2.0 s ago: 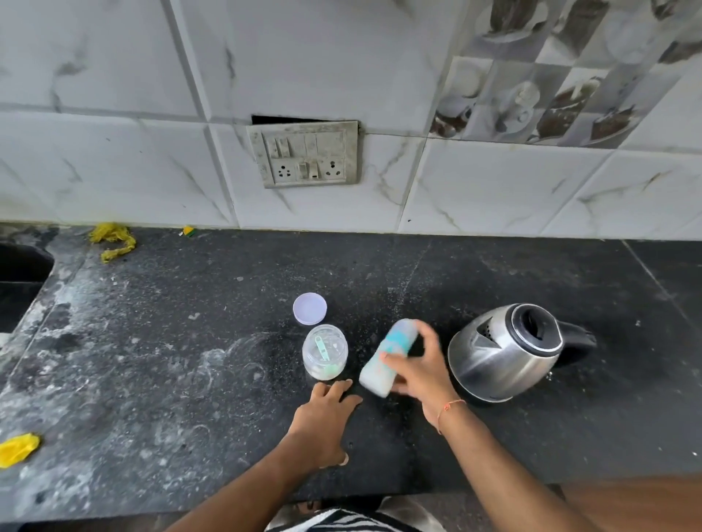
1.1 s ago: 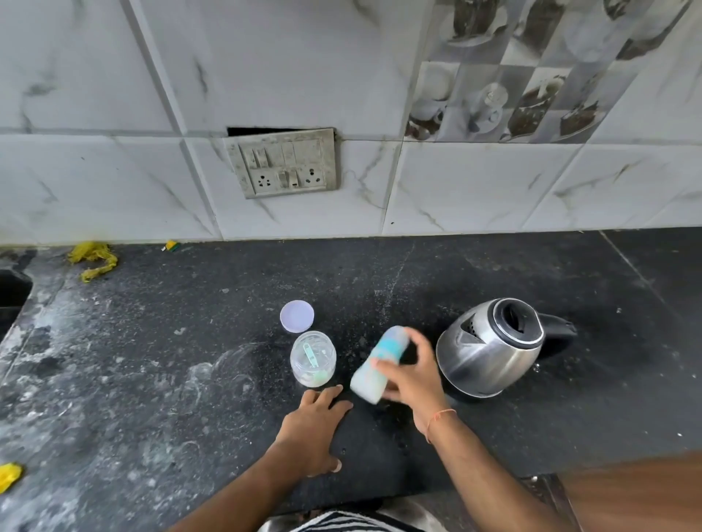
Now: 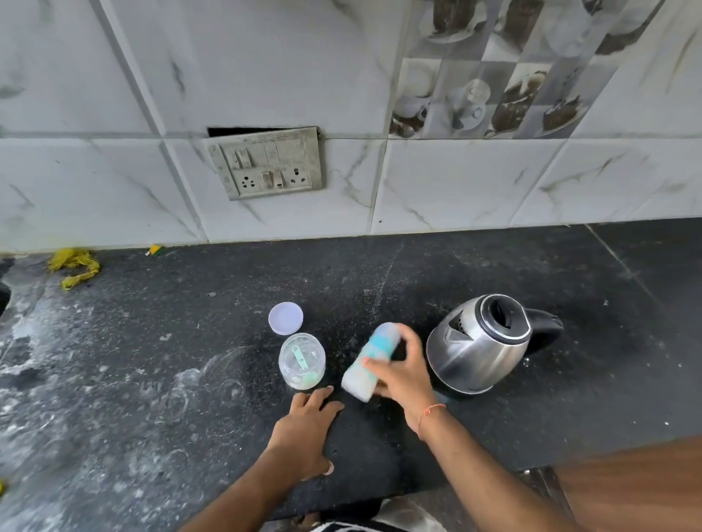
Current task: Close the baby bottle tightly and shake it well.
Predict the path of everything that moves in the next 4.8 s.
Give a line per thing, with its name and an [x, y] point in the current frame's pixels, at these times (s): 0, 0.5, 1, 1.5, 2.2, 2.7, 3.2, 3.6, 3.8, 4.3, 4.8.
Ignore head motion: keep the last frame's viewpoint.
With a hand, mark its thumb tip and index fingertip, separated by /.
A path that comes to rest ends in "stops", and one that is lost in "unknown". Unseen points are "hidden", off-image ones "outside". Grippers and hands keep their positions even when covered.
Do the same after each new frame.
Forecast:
baby bottle with blue collar: [371, 361] [368, 362] [364, 366] [360, 378] [367, 369] [371, 370] [379, 357] [373, 355] [385, 355] [374, 347] [373, 366]
left hand: [333, 461]/[341, 391] [332, 463]/[340, 393] [331, 464]/[339, 395] [331, 467]/[337, 397] [332, 469]/[338, 398] [347, 464]/[344, 398] [391, 397]/[375, 391] [376, 386]/[375, 387] [369, 387]/[397, 392] [368, 367]/[389, 372] [340, 430]/[325, 395]
right hand: [360, 364]/[387, 330] [360, 359]/[388, 328] [360, 358]/[387, 328] [362, 354]/[389, 331] [361, 363]/[388, 332] [362, 374]/[380, 330] [375, 360]/[386, 310] [395, 354]/[390, 323] [391, 366]/[378, 338] [371, 362]/[379, 300] [362, 368]/[381, 319]

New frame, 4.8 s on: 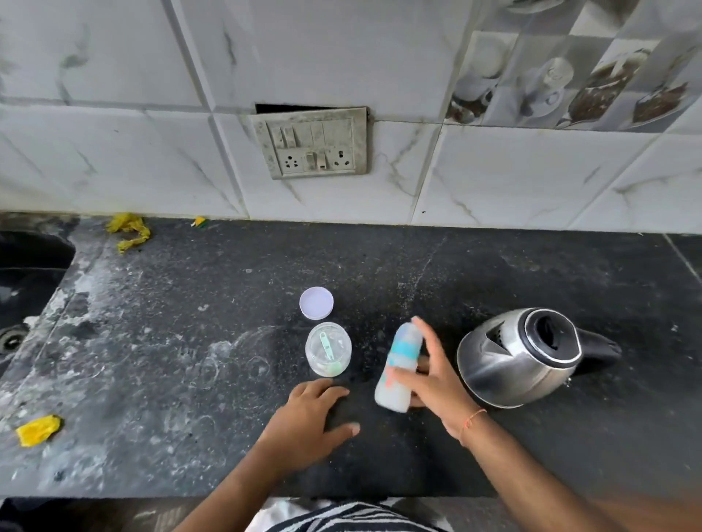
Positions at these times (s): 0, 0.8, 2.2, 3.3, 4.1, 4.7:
baby bottle with blue collar: [399, 366] [371, 383] [404, 369] [396, 363] [376, 376] [399, 367]
left hand: [359, 424]/[348, 386] [312, 459]/[326, 381] stops
right hand: [388, 368]/[413, 319] [361, 380]/[393, 338] [386, 371]/[426, 346] [380, 364]/[417, 337] [371, 367]/[406, 337] [385, 366]/[421, 339]

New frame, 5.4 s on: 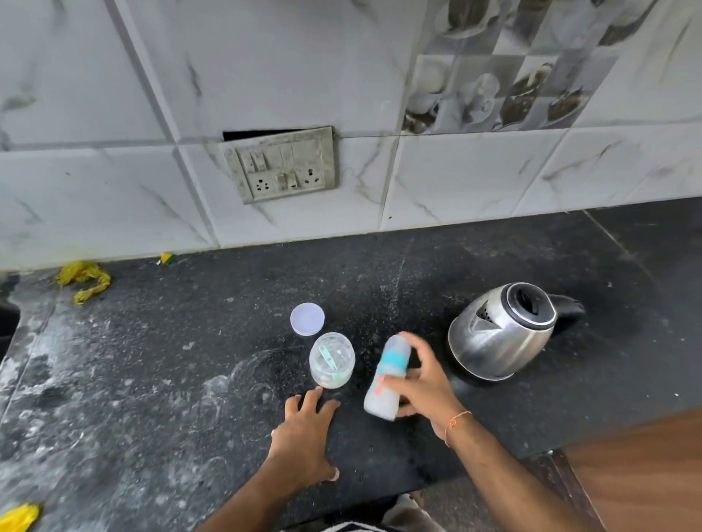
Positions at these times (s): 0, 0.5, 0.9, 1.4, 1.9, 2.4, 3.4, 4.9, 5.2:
baby bottle with blue collar: [388, 376] [388, 376] [389, 372] [385, 374] [393, 370] [397, 369] [402, 369] [395, 376] [388, 393]
right hand: [382, 369]/[407, 333] [383, 366]/[408, 334] [384, 362]/[409, 335] [380, 362]/[405, 334] [386, 363]/[412, 335] [390, 363]/[417, 337] [393, 365]/[420, 341] [391, 365]/[416, 341] [390, 366]/[414, 342]

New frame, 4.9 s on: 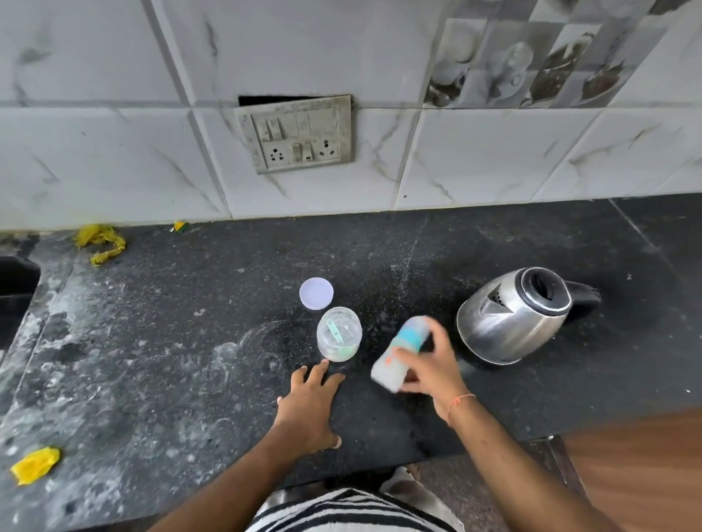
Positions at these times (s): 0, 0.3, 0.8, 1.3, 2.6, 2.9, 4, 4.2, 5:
baby bottle with blue collar: [400, 353] [392, 369] [384, 370] [385, 365] [398, 344] [420, 332] [413, 352] [433, 348] [441, 341]
left hand: [340, 443]/[339, 369] [338, 445]/[338, 369] [339, 443]/[339, 369] [337, 443]/[338, 369] [339, 442]/[338, 367] [339, 443]/[339, 368] [393, 367]/[398, 357] [413, 364]/[426, 355] [440, 369]/[420, 339]
right hand: [397, 343]/[424, 321] [396, 343]/[422, 321] [385, 345]/[410, 321] [390, 337]/[416, 318] [393, 337]/[418, 313] [407, 329]/[432, 314] [408, 353]/[411, 319] [426, 353]/[415, 334] [437, 351]/[427, 325]

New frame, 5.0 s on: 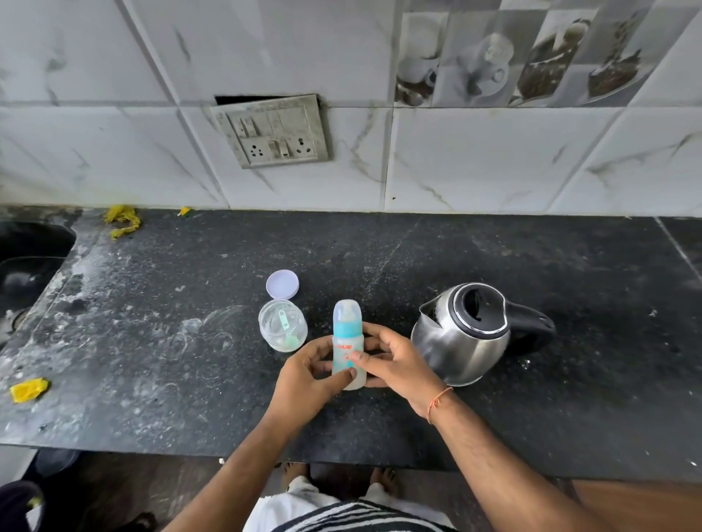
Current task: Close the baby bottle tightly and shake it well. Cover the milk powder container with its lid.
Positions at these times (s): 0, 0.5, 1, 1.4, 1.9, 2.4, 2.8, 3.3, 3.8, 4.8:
baby bottle with blue collar: [349, 344] [348, 341] [345, 339] [324, 331] stops
round lavender lid: [282, 284] [282, 284] [282, 284] [282, 284] [282, 284] [290, 294] [293, 318] [272, 338] stops
clear milk powder container with green scoop: [283, 326] [283, 326] [283, 326] [283, 326] [282, 328] [274, 342] [270, 342] [268, 349] stops
left hand: [354, 374]/[343, 340] [356, 368]/[347, 335] [349, 364]/[341, 328] [297, 380]/[269, 354] [291, 352]/[258, 302] [280, 364]/[264, 322] [276, 365]/[261, 322] [276, 370]/[267, 327] stops
right hand: [351, 355]/[354, 327] [353, 366]/[359, 337] [350, 367]/[359, 334] [339, 279]/[334, 275] [285, 292]/[277, 261] [290, 308]/[276, 276] [293, 328]/[263, 292] [263, 353]/[245, 316] [267, 351]/[243, 316] [250, 335]/[270, 309]

